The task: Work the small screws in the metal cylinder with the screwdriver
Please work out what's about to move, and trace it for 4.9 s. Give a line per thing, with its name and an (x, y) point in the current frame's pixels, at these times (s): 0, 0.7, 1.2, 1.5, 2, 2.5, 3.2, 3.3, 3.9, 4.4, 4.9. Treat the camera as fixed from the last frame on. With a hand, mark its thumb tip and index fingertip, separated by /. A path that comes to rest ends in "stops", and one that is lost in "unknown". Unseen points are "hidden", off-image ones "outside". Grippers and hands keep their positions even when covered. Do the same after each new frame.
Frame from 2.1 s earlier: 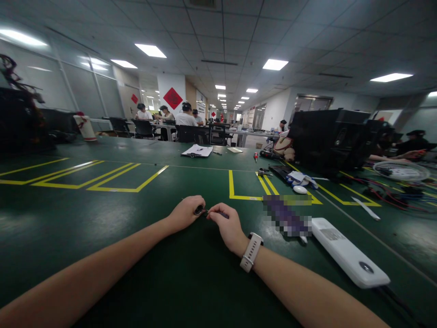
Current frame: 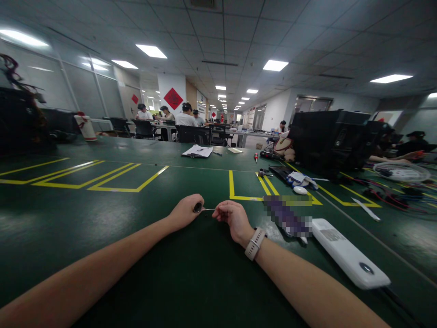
purple-handled screwdriver: (218, 210) (220, 208) (216, 212) (217, 210) (217, 210) (217, 211) (217, 211) (218, 210) (221, 207) (224, 203) (231, 199)
left hand: (203, 208)/(201, 210) (204, 208)/(201, 209) (206, 211)/(202, 211) (206, 210)/(203, 211) (206, 211)/(202, 212) (205, 213)/(203, 214) (206, 212)/(203, 213) (206, 212)/(203, 214) (203, 206)/(200, 208) (207, 205)/(204, 207) (213, 212)/(209, 215)
right hand: (220, 209)/(218, 210) (220, 208)/(218, 210) (214, 212)/(211, 214) (215, 211)/(212, 213) (219, 209)/(215, 210) (218, 211)/(215, 213) (218, 211)/(215, 212) (220, 209)/(217, 211) (225, 206)/(223, 207) (228, 204)/(226, 203) (233, 198)/(233, 199)

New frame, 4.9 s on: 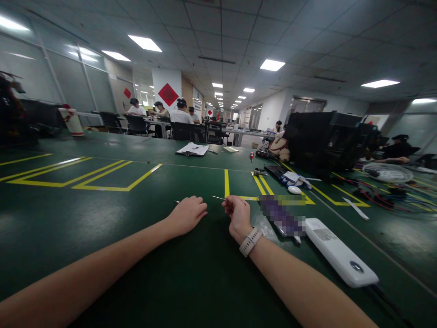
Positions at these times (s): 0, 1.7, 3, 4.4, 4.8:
metal cylinder connector: (256, 172) hidden (202, 217) (204, 218) (204, 223)
purple-handled screwdriver: (226, 200) hidden hidden (235, 222) (230, 228)
left hand: (207, 213)/(203, 215) (175, 184)/(176, 182) (209, 224)/(210, 215) (215, 224)/(211, 221) (214, 225)/(207, 228)

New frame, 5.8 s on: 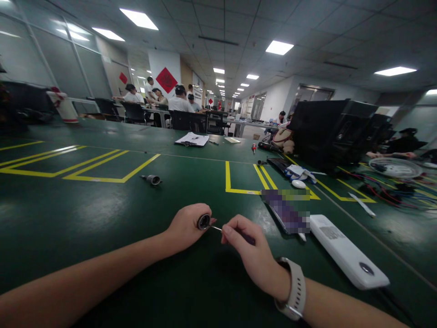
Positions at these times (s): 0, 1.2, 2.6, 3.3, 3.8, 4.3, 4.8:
purple-handled screwdriver: (231, 233) (231, 225) (229, 227) (228, 224) (232, 224) (232, 228) (230, 229)
left hand: (214, 220)/(206, 225) (214, 221)/(206, 225) (210, 224)/(206, 226) (203, 218)/(203, 221) stops
right hand: (226, 227)/(226, 241) (232, 214)/(231, 223) (227, 218)/(226, 227) (226, 219)/(225, 225) (228, 218)/(227, 227) (227, 221)/(228, 232) (225, 221)/(226, 235)

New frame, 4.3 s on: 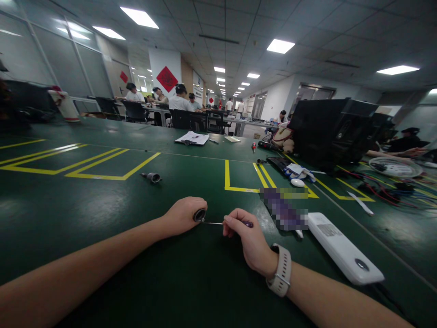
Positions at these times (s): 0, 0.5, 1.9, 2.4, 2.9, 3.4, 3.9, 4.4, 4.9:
purple-handled screwdriver: (229, 224) (227, 226) (220, 230) (221, 227) (222, 221) stops
right hand: (224, 218)/(225, 228) (222, 218)/(223, 231) (213, 232)/(209, 236) (214, 231)/(211, 234) (218, 220)/(215, 227) (215, 224)/(214, 232) (217, 221)/(215, 228) (221, 216)/(217, 223) (216, 221)/(213, 229)

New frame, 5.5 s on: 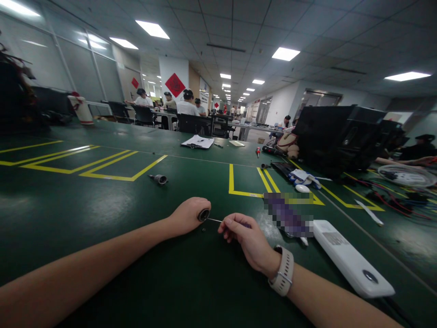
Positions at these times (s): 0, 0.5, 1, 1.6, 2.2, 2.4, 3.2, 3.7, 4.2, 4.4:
right hand: (225, 219)/(222, 227) (228, 218)/(224, 227) (219, 227)/(214, 224) (219, 229)/(213, 225) (219, 228)/(212, 227) (219, 228)/(212, 225) (219, 229)/(211, 226) (220, 229)/(211, 226) (219, 231)/(213, 231) (223, 228)/(215, 229)

